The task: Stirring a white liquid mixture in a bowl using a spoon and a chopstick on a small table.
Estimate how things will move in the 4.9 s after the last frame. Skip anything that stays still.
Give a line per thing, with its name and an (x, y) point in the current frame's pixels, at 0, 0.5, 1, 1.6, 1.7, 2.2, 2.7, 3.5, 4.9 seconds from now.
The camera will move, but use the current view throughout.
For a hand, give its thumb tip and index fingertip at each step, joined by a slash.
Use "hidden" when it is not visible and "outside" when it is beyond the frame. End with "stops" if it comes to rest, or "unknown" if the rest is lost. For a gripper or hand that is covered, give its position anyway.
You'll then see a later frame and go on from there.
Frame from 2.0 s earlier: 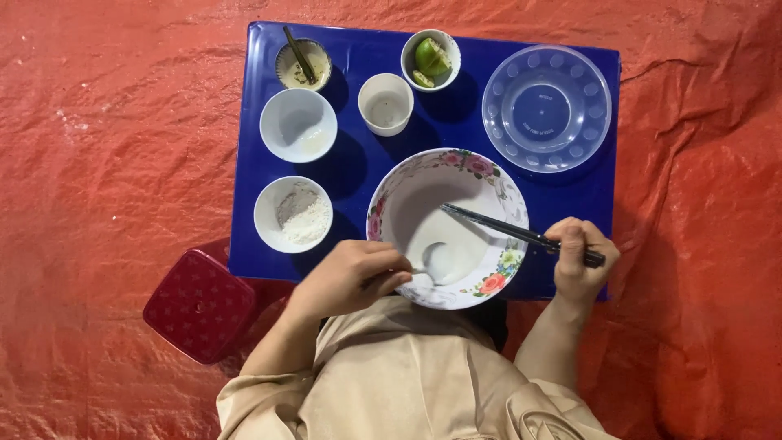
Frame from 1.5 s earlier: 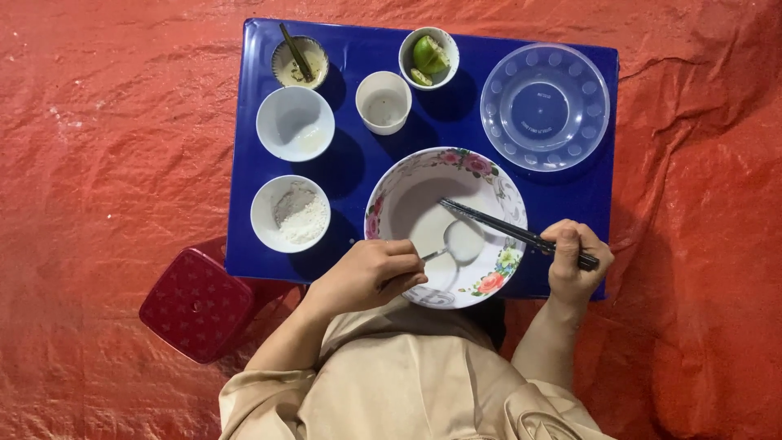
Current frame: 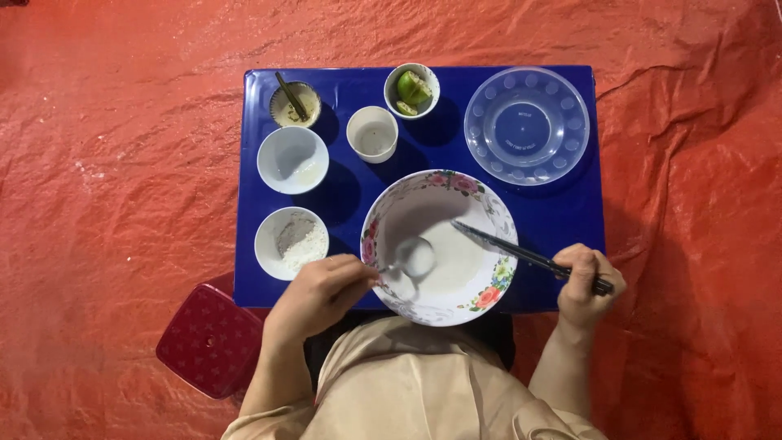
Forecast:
metal spoon: (398, 265) (438, 243) (409, 241) (420, 243) (431, 237) (431, 243) (416, 241) (388, 236) (404, 284)
pair of black chopsticks: (532, 257) (517, 277) (512, 282) (506, 280) (497, 281) (497, 282) (507, 280) (527, 269) (503, 243)
left hand: (372, 276)/(378, 283) (417, 251)/(415, 258) (383, 249)/(383, 257) (408, 257)/(404, 264) (413, 251)/(412, 258) (415, 257)/(412, 264) (396, 252)/(398, 260) (372, 254)/(374, 255) (393, 290)/(393, 292)
right hand: (589, 247)/(557, 270) (564, 254)/(538, 280) (557, 256)/(534, 283) (549, 254)/(528, 279) (538, 254)/(518, 281) (536, 258)/(516, 285) (548, 255)/(528, 280) (579, 246)/(551, 273) (540, 228)/(521, 251)

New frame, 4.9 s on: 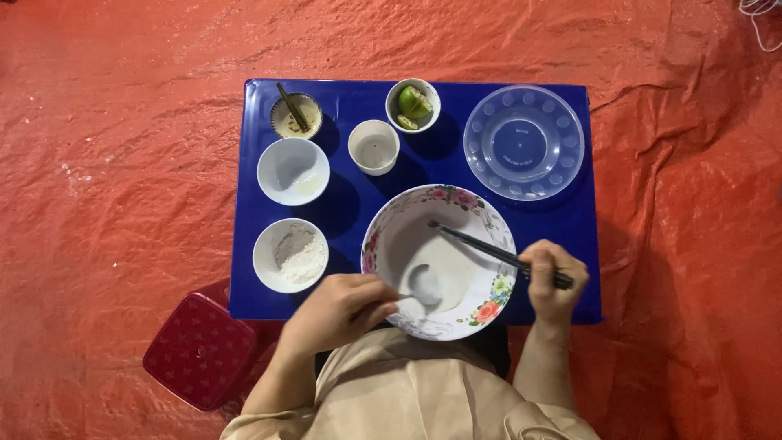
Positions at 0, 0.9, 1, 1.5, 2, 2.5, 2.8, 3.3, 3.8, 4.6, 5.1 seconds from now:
metal spoon: (411, 296) (414, 245) (427, 249) (385, 260) (438, 285) (381, 256) (428, 256) (388, 249) (433, 285) (423, 243) (415, 289)
pair of black chopsticks: (505, 255) (526, 293) (514, 296) (536, 278) (477, 258) (541, 290) (502, 296) (529, 278) (485, 258) (492, 288) (491, 261)
left hand: (400, 303)/(399, 304) (406, 263)/(408, 267) (424, 270)/(421, 272) (369, 274)/(368, 281) (428, 309)/(418, 312) (366, 266)/(370, 270) (419, 279)/(421, 277) (372, 266)/(375, 269) (413, 305)/(409, 308) (412, 258)/(413, 262) (396, 299)/(395, 302)
right hand: (542, 241)/(523, 263) (571, 280)/(545, 302) (555, 283)/(533, 304) (585, 266)/(557, 290) (504, 251)/(491, 269) (591, 275)/(562, 300) (540, 279)/(520, 300) (572, 266)/(549, 286) (516, 247)/(503, 266) (529, 271)/(511, 293) (517, 254)/(505, 273)

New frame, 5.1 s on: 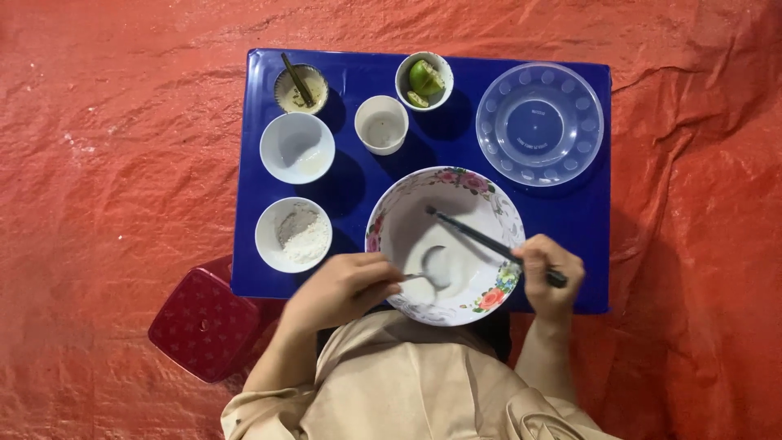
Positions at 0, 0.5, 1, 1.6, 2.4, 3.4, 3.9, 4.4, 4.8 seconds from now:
metal spoon: (420, 275) (409, 231) (396, 250) (412, 237) (403, 227) (435, 238) (434, 236) (430, 276) (425, 261)
pair of black chopsticks: (500, 248) (527, 273) (538, 263) (520, 272) (534, 274) (511, 275) (504, 280) (511, 258) (521, 258)
left hand: (401, 284)/(399, 287) (386, 247)/(393, 247) (374, 264)/(374, 270) (396, 256)/(396, 259) (385, 241)/(388, 243) (417, 251)/(416, 256) (414, 248)/(416, 252) (412, 291)/(408, 294) (404, 277)/(406, 279)
right hand: (528, 241)/(514, 261) (575, 264)/(548, 282) (591, 254)/(559, 274) (562, 258)/(538, 280) (586, 257)/(556, 280) (551, 260)/(531, 281) (541, 262)/(523, 287) (556, 243)/(532, 267) (570, 246)/(543, 265)

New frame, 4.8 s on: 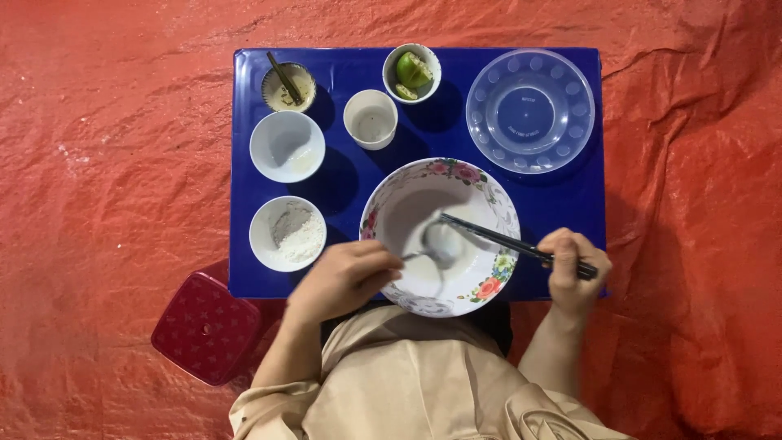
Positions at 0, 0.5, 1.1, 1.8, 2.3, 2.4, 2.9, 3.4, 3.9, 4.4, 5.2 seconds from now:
metal spoon: (420, 253) (430, 262) (409, 269) (407, 249) (414, 251) (426, 268) (417, 277) (418, 290) stops
pair of black chopsticks: (518, 246) (506, 240) (515, 242) (518, 238) (513, 238) (500, 243) (512, 256) (514, 272) (508, 261) stops
left hand: (400, 270)/(402, 271) (409, 272)/(408, 275) (388, 267)/(388, 272) (381, 251)/(385, 256) (390, 259)/(392, 266) (405, 276)/(402, 281) (392, 281)/(397, 282) (392, 293)/(398, 296) (394, 281)/(400, 284) (395, 280)/(399, 284) (400, 291)/(400, 293)
right hand: (566, 232)/(540, 252) (552, 223)/(529, 247) (563, 222)/(540, 248) (568, 224)/(542, 246) (561, 226)/(537, 248) (543, 227)/(522, 252) (557, 247)/(534, 267) (558, 266)/(534, 281) (548, 248)/(528, 269) (542, 247)/(520, 266) (540, 251)/(521, 269)

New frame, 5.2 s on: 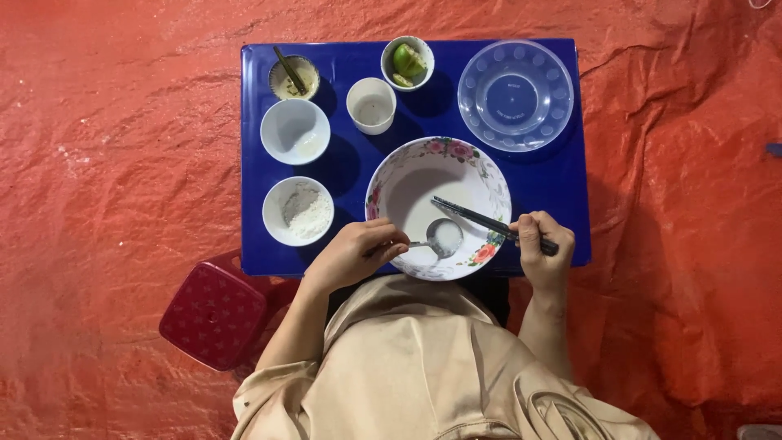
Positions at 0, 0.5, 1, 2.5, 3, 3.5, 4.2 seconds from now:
metal spoon: (424, 243) (426, 245) (427, 244) (442, 223) (384, 221) (418, 228) (440, 198)
pair of black chopsticks: (495, 225) (496, 220) (498, 221) (496, 249) (514, 220) (503, 204) (497, 238)
left hand: (406, 246)/(406, 249) (404, 249)/(407, 252) (408, 245)/(412, 248) (430, 227)/(432, 226) (377, 228)/(370, 238) (403, 237)/(396, 242) (437, 217)/(433, 222)
right hand: (526, 211)/(510, 230) (530, 205)/(514, 226) (529, 207)/(514, 227) (522, 230)/(504, 251) (549, 201)/(530, 225) (536, 193)/(518, 212) (524, 219)/(503, 241)

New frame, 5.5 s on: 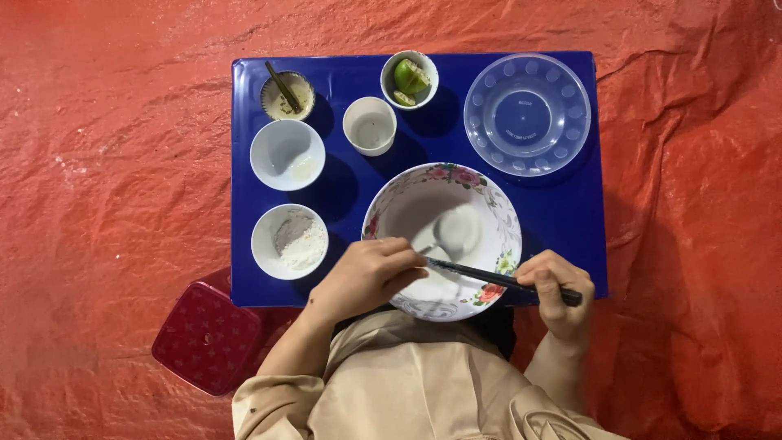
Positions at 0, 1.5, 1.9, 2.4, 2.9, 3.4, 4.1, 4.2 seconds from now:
metal spoon: (434, 246) (406, 280) (407, 228) (415, 224) (422, 283) (386, 242) (390, 261) (407, 273)
pair of black chopsticks: (503, 280) (517, 246) (515, 273) (498, 270) (493, 239) (532, 262) (521, 259) (506, 256)
left hand: (426, 267)/(421, 270) (393, 284)/(387, 292) (398, 248)/(396, 253) (408, 243)/(403, 249) (410, 298)/(407, 300) (372, 254)/(376, 259) (379, 276)/(376, 286) (398, 289)/(393, 295)
right hand: (540, 262)/(517, 284) (559, 233)/(534, 253) (561, 258)/(534, 278) (541, 253)/(518, 273) (528, 231)/(510, 248) (580, 252)/(553, 269) (568, 248)/(542, 266) (550, 245)/(528, 263)

